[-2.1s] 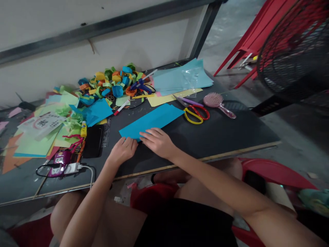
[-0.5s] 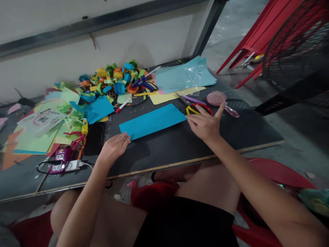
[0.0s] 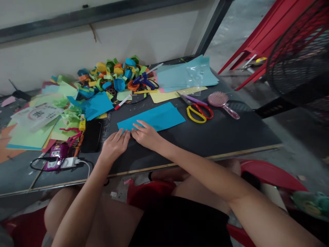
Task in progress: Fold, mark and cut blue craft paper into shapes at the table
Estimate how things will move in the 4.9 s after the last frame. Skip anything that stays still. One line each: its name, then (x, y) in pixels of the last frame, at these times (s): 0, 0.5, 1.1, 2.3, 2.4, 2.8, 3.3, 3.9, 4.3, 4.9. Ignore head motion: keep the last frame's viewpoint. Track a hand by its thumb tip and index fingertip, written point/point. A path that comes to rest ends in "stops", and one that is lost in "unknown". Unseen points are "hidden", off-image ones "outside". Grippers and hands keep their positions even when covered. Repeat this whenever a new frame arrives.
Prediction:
folded blue paper sheet: (152, 119) (150, 118) (148, 119) (142, 120) (143, 120) (147, 118) (154, 128) (153, 130) (154, 131) (158, 131)
left hand: (127, 138)/(131, 134) (128, 139)/(132, 134) (123, 137)/(127, 132) (118, 135)/(122, 131) (119, 135)/(123, 132) (118, 133)/(119, 132) (111, 126)/(109, 127) (111, 127)/(108, 133) (110, 125)/(109, 123) (113, 127)/(113, 129)
right hand: (133, 134)/(130, 132) (143, 129)/(135, 125) (149, 125)/(137, 121) (165, 124)/(158, 120) (169, 122)/(161, 120) (179, 119)/(174, 117) (185, 110)/(187, 108) (187, 111)/(188, 109) (187, 113)/(189, 111) (188, 113)/(192, 109)

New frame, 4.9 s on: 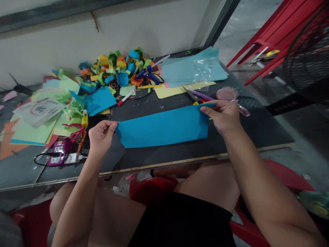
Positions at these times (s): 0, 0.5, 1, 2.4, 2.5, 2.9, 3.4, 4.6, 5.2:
folded blue paper sheet: (163, 128) (162, 128) (162, 127) (160, 113) (160, 113) (160, 112) (157, 113) (160, 82) (158, 74)
left hand: (116, 123)/(117, 124) (117, 123)/(115, 117) (120, 124)/(118, 121) (127, 122)/(129, 120) (132, 121)/(133, 116) (146, 125)/(148, 123) (134, 99)/(136, 101) (152, 107)/(132, 89) (152, 112)/(145, 100)
right hand: (196, 109)/(200, 105) (194, 108)/(197, 105) (193, 108)/(194, 105) (191, 128)/(188, 123) (190, 127)/(188, 123) (190, 125)/(188, 123) (158, 126)/(154, 121) (177, 96)/(173, 95) (173, 103)/(171, 101)

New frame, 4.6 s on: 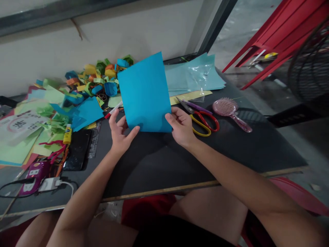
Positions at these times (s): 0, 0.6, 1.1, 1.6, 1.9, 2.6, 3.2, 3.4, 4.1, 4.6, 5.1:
folded blue paper sheet: (147, 99) (143, 91) (134, 114) (134, 116) (135, 112) (137, 111) (135, 113) (135, 112) (148, 120) (145, 127) (143, 127)
left hand: (139, 128)/(115, 108) (139, 131)/(129, 120) unknown
right hand: (166, 115)/(163, 113) (160, 126)/(157, 125) (145, 129)/(138, 128) (141, 133)/(134, 134) (144, 132)/(136, 134) (145, 130)/(140, 131) (146, 128)/(139, 128) (146, 126)/(140, 128) (146, 127)/(143, 127) (146, 131)/(142, 130) (143, 132)/(142, 131)

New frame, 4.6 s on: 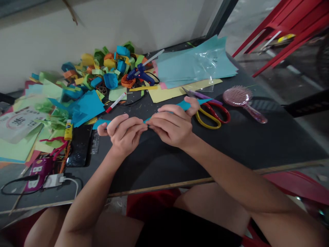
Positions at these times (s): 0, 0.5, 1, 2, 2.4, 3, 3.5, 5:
folded blue paper sheet: (149, 119) (146, 120) (146, 118) (146, 121) (131, 120) (136, 111) (148, 105) (160, 106)
left hand: (144, 126)/(143, 126) (142, 128)/(138, 126) (142, 127)/(134, 124) (143, 128)/(133, 124) (146, 129)/(135, 123) (150, 125)/(130, 102) (152, 129)/(138, 113) (146, 104)/(143, 95)
right hand: (150, 124)/(146, 124) (148, 125)/(146, 124) (150, 123)/(146, 125) (148, 125)/(147, 126) (148, 126)/(146, 126) (148, 125)/(145, 125) (164, 118)/(159, 118) (190, 74)/(178, 71)

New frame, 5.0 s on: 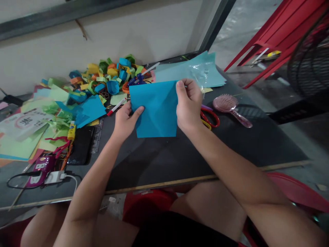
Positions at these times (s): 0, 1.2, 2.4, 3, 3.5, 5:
folded blue paper sheet: (156, 110) (132, 106) (144, 139) (143, 141) (146, 142) (143, 141)
left hand: (143, 107)/(141, 100) (118, 112)/(123, 110) (120, 137)/(130, 122) (138, 133)/(139, 119) (143, 124)/(138, 110) unknown
right hand: (179, 83)/(171, 81) (151, 109)/(148, 110) (159, 136)/(147, 140) (157, 141)/(148, 142) (161, 144)/(153, 144) (165, 161)/(151, 146)

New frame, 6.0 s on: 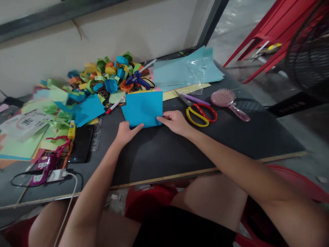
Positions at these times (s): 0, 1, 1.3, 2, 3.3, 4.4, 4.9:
folded blue paper sheet: (144, 111) (148, 136) (145, 129) (141, 117) (140, 113) (144, 128) (146, 129)
left hand: (143, 125)/(134, 132) (136, 144)/(145, 137) (138, 141)/(145, 135) (140, 128)/(132, 134) (135, 121)/(126, 128) (140, 137)/(143, 139) (140, 138)/(145, 139)
right hand: (156, 117)/(168, 124) (163, 136)/(156, 135) (162, 134)/(157, 135) (157, 123)/(159, 126) (157, 126)/(153, 127) (158, 124)/(154, 101) (159, 125)/(153, 102)

